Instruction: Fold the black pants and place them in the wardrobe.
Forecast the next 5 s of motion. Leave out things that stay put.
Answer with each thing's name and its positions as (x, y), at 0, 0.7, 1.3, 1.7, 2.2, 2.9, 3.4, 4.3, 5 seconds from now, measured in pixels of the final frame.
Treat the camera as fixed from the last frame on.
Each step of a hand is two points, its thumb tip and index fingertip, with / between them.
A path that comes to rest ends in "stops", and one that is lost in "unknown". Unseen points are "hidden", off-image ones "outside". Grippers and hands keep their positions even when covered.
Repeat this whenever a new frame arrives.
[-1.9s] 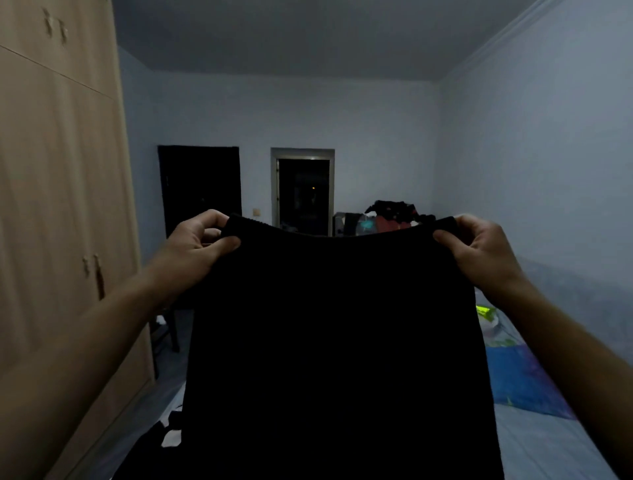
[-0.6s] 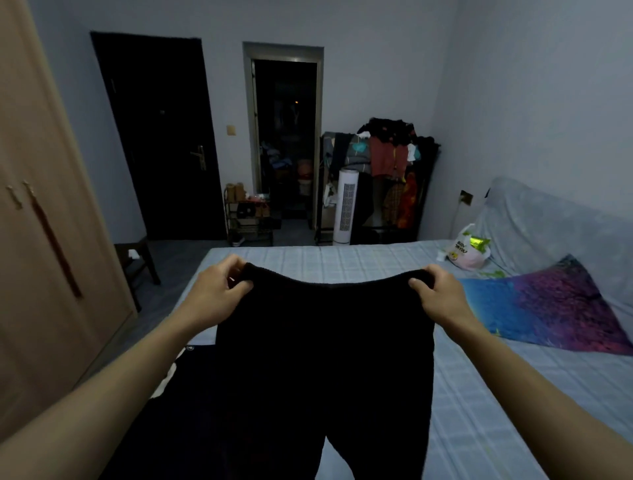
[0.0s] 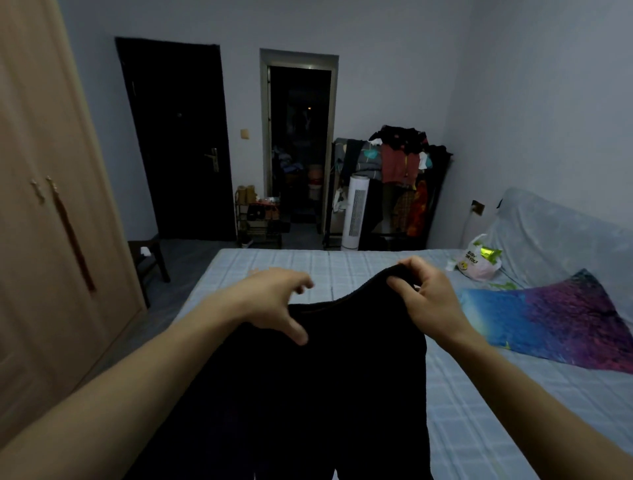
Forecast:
black pants: (341, 396) (341, 400) (341, 410) (340, 419) (337, 424) (361, 426) (355, 431) (335, 386) (390, 368)
left hand: (306, 340)/(314, 288) (315, 313)/(307, 314) (316, 313)/(318, 311) (317, 309)/(324, 304) (304, 309)/(309, 307) (324, 340)/(332, 327) (317, 331)/(324, 329) (303, 279)/(295, 246) (363, 198)/(323, 136)
right hand: (390, 276)/(388, 275) (388, 291)/(388, 291) (348, 332)/(349, 329) (335, 353)/(353, 323) (348, 357)/(358, 354) (372, 358)/(379, 348) (372, 366)/(382, 344) (368, 286)/(385, 252) (446, 205)/(468, 152)

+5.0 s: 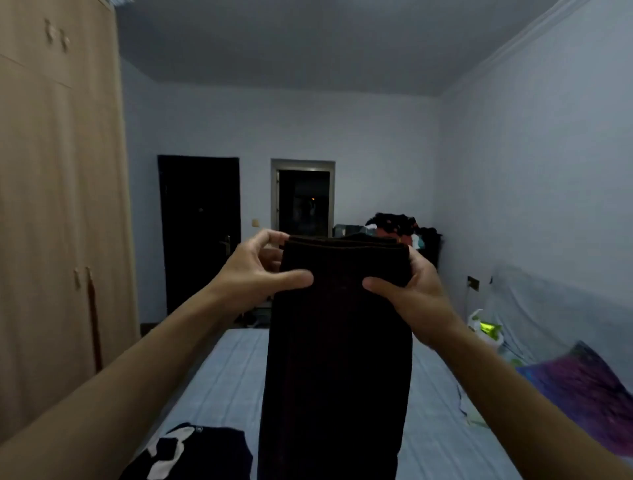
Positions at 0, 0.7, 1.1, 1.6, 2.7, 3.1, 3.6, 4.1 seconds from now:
black pants: (336, 381) (501, 335) (395, 318) (323, 340) (317, 404) (329, 462) outside outside
left hand: (314, 280)/(297, 248) (450, 151)/(413, 136) (357, 211)/(342, 202) (310, 300)/(306, 289) (305, 367)/(306, 355) (308, 458)/(313, 444) outside outside
right hand: (365, 283)/(374, 254) (534, 132)/(521, 111) (416, 197)/(410, 186) (340, 291)/(343, 284) (338, 361)/(338, 352) (360, 462)/(354, 443) outside outside

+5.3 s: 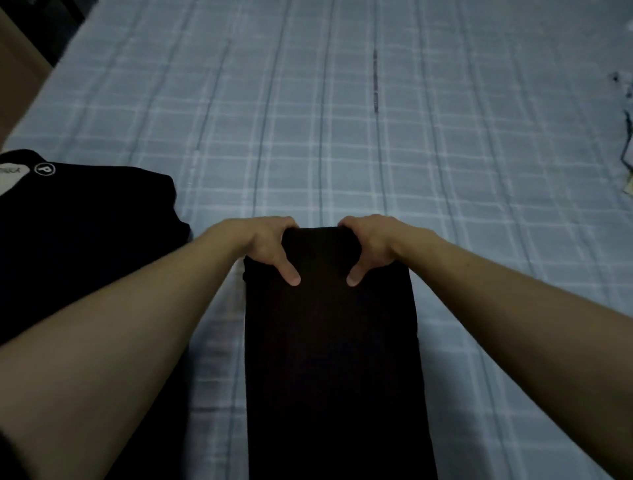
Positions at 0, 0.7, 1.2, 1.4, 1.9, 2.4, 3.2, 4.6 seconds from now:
black pants: (333, 361) (351, 463) outside outside outside outside outside hidden
left hand: (298, 286)/(300, 239) (291, 349)/(300, 296) outside outside outside outside/(309, 461) outside unknown
right hand: (348, 286)/(341, 234) (390, 346)/(400, 299) outside outside outside outside/(363, 467) outside unknown

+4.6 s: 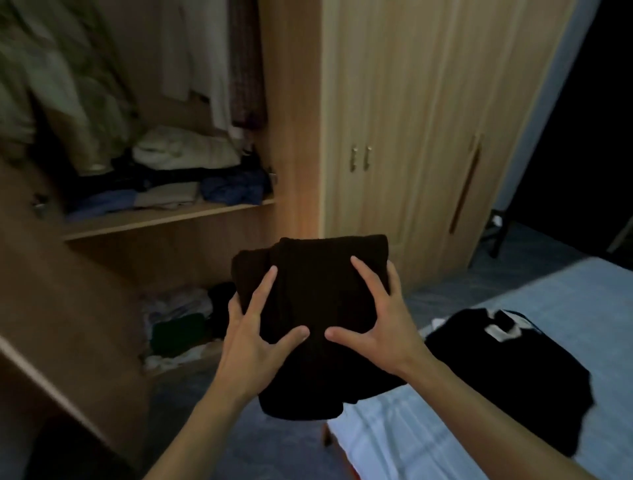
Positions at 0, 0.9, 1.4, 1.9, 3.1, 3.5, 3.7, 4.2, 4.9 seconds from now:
black pants: (315, 319) (194, 245) (160, 234) (188, 232) (184, 303) (185, 322) stops
left hand: (309, 328)/(272, 265) (189, 252)/(150, 220) (157, 238)/(129, 214) (184, 234)/(162, 216) (177, 300)/(163, 289) (178, 316)/(161, 309) (177, 324)/(170, 315) (176, 323)/(171, 316) (179, 320)/(174, 312)
right hand: (326, 335)/(355, 256) (201, 253)/(211, 206) (168, 239)/(180, 201) (196, 235)/(204, 211) (185, 298)/(189, 279) (184, 316)/(189, 299) (186, 322)/(189, 305) (189, 323)/(188, 311) (188, 318)/(189, 307)

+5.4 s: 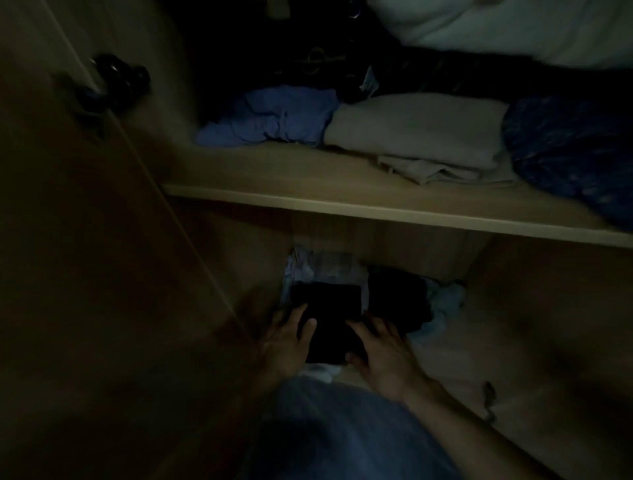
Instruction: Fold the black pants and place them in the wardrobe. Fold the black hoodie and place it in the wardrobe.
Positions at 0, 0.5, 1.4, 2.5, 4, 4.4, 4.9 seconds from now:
left hand: (310, 316)/(304, 302) (318, 399)/(306, 348) unknown
right hand: (344, 350)/(346, 315) (380, 472)/(399, 384) unknown

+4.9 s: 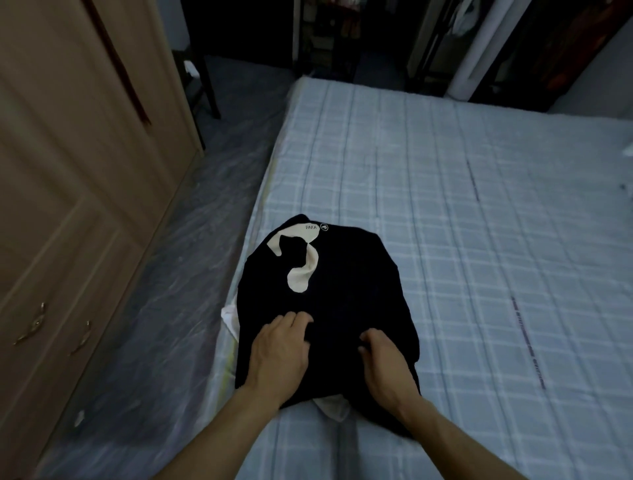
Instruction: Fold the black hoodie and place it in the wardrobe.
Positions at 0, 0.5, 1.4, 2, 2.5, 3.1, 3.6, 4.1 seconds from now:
black hoodie with white print: (326, 312) (380, 353) outside outside hidden hidden hidden outside
left hand: (301, 347)/(309, 330) (419, 300)/(431, 279) unknown
right hand: (365, 347)/(362, 350) (481, 338)/(468, 321) outside outside unknown

